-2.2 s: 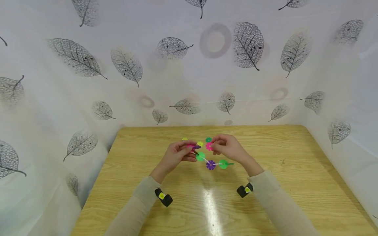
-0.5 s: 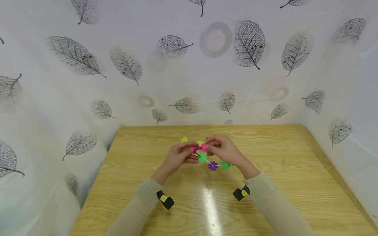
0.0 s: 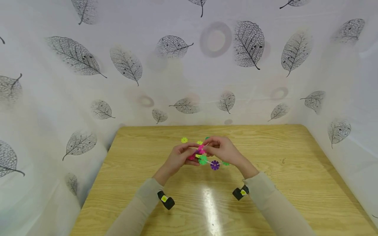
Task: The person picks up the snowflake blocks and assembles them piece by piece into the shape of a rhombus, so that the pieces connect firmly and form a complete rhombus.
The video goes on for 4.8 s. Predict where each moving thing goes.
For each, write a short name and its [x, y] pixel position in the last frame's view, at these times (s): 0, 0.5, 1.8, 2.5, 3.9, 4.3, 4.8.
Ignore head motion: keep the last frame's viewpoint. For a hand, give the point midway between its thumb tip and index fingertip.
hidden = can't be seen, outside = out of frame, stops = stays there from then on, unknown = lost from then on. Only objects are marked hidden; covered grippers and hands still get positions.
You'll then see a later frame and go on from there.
multicolored snowflake block assembly: [206, 160] [204, 161] [200, 161] [199, 161] [198, 158] stops
dark green snowflake block: hidden hidden [220, 141] [220, 141] [213, 141] [207, 142] [203, 144]
right hand: [203, 148] [203, 147] [221, 142] [220, 141] [214, 141] [207, 143] [205, 145]

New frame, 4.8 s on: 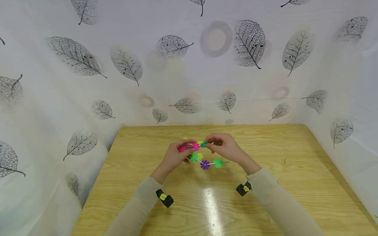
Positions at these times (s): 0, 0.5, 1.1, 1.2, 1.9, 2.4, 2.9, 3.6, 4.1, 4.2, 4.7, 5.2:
right hand: [205, 145] [205, 145] [204, 148] [205, 149] [204, 148] [204, 149] [203, 149] [207, 141] [217, 141] [216, 143] [216, 145] [216, 147]

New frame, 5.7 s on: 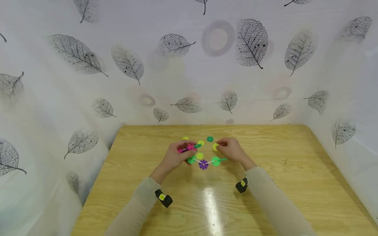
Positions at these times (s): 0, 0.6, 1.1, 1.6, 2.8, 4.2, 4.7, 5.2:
yellow snowflake block: [216, 147] [212, 143] [208, 143] [205, 145] [206, 147] [198, 148] stops
right hand: [216, 146] [213, 141] [210, 141] [207, 143] [206, 144] [206, 148] [203, 153] [201, 155]

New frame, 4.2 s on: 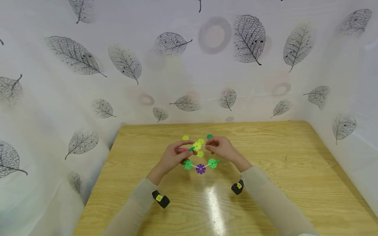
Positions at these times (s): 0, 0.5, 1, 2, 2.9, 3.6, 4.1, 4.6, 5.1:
yellow snowflake block: [200, 154] [200, 154] [199, 153] [202, 153] [206, 139] [204, 140] [202, 140] stops
right hand: [206, 147] [202, 151] [201, 153] [203, 152] [208, 140] [206, 141] [205, 143] stops

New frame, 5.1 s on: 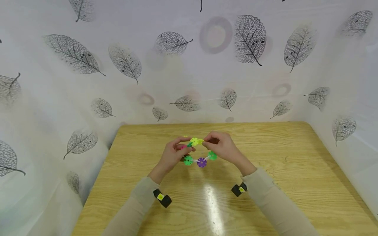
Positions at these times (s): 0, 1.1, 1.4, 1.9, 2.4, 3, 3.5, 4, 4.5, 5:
multicolored snowflake block assembly: [197, 157] [197, 161] [198, 162] [197, 161] [195, 161] [195, 162] [193, 161] stops
pink snowflake block: [182, 147] [191, 157] [192, 159] [191, 159] [189, 159] [189, 160] [187, 160] stops
yellow snowflake block: [194, 142] [196, 143] [195, 144] [193, 144] [191, 144] [191, 145] stops
right hand: [202, 144] [203, 142] [202, 143] [201, 142] [210, 134] [215, 136] [211, 137] stops

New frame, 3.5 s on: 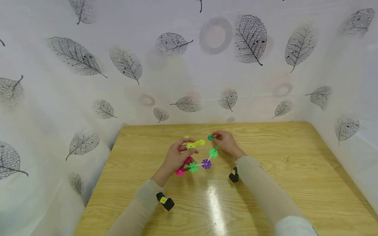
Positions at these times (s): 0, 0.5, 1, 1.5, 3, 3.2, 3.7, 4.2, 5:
dark green snowflake block: [211, 138] [211, 137] [212, 138] [212, 138] [202, 139] [202, 139] [201, 141] stops
right hand: [212, 138] [212, 137] [212, 138] [212, 139] [203, 137] [202, 137] [203, 139] [202, 140] [200, 141]

